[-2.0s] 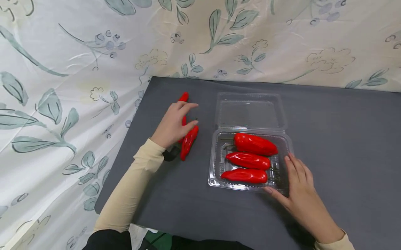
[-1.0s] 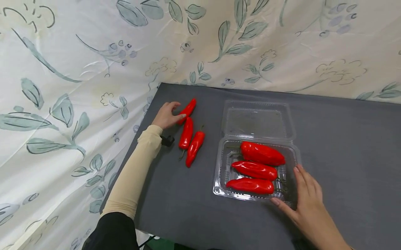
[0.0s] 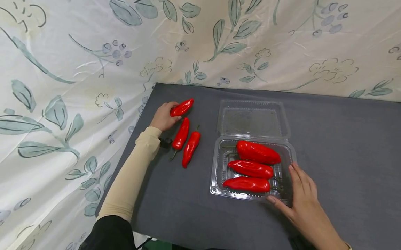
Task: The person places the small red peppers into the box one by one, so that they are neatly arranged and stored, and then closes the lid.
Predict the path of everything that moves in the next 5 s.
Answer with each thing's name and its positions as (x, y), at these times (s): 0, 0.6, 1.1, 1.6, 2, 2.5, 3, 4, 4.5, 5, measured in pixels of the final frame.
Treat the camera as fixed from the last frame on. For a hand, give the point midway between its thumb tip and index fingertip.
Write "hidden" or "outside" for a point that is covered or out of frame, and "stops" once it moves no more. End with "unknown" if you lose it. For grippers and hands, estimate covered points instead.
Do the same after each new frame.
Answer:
small red pepper: (182, 108) (196, 102) (222, 118) (247, 152) (254, 174) (258, 186) (257, 187) (254, 186) stops
left hand: (180, 111) (194, 105) (219, 120) (241, 153) (247, 176) (253, 187) (254, 187) (240, 168) (192, 126) (184, 132)

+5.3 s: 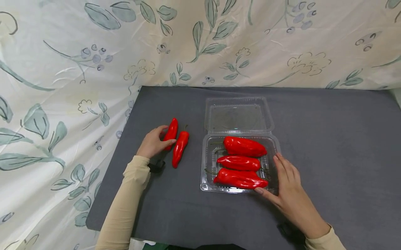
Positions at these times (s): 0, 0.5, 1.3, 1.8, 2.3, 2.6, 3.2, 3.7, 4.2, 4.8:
small red pepper: (171, 133) (173, 132) (179, 124) (199, 123) (230, 133) (241, 144) (242, 159) (244, 164) stops
left hand: (172, 134) (173, 135) (179, 129) (199, 128) (227, 138) (237, 148) (239, 162) (240, 167) (241, 168) (243, 169)

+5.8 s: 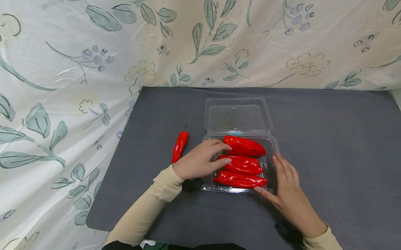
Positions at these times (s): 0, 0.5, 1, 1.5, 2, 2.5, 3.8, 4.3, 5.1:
small red pepper: (180, 147) (180, 147) (180, 147) (181, 148) (181, 146) (181, 146) (188, 135) (208, 127) (238, 151)
left hand: (231, 158) (212, 135) (193, 129) (189, 135) (187, 138) (188, 138) (199, 126) (222, 124) (250, 153)

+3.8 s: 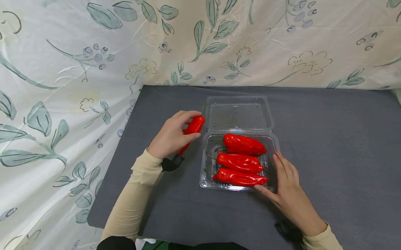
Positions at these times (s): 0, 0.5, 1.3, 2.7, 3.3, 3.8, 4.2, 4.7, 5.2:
small red pepper: (190, 133) (211, 125) (240, 149) (239, 155) (245, 156) stops
left hand: (201, 125) (224, 122) (252, 151) (252, 156) (222, 144) (206, 136) (202, 119) (211, 108) (213, 112)
right hand: (266, 172) (266, 173) (266, 173) (267, 173) (269, 174) (278, 174) (308, 135) (299, 103) (283, 113)

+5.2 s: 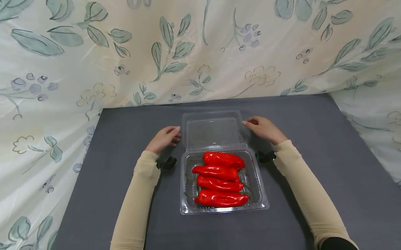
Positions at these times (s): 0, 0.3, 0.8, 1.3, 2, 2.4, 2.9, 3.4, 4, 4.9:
clear plastic box's hinged lid: (214, 131) (215, 131) (213, 129) (212, 125) (218, 145) (243, 176) (237, 183) (233, 187) (230, 186) (228, 185)
left hand: (181, 129) (185, 131) (185, 130) (183, 125) (174, 123) (171, 144) (182, 183) (186, 192) (186, 197) (188, 209)
right hand: (247, 122) (245, 125) (244, 123) (247, 116) (266, 108) (277, 137) (280, 177) (270, 192) (266, 196) (263, 204)

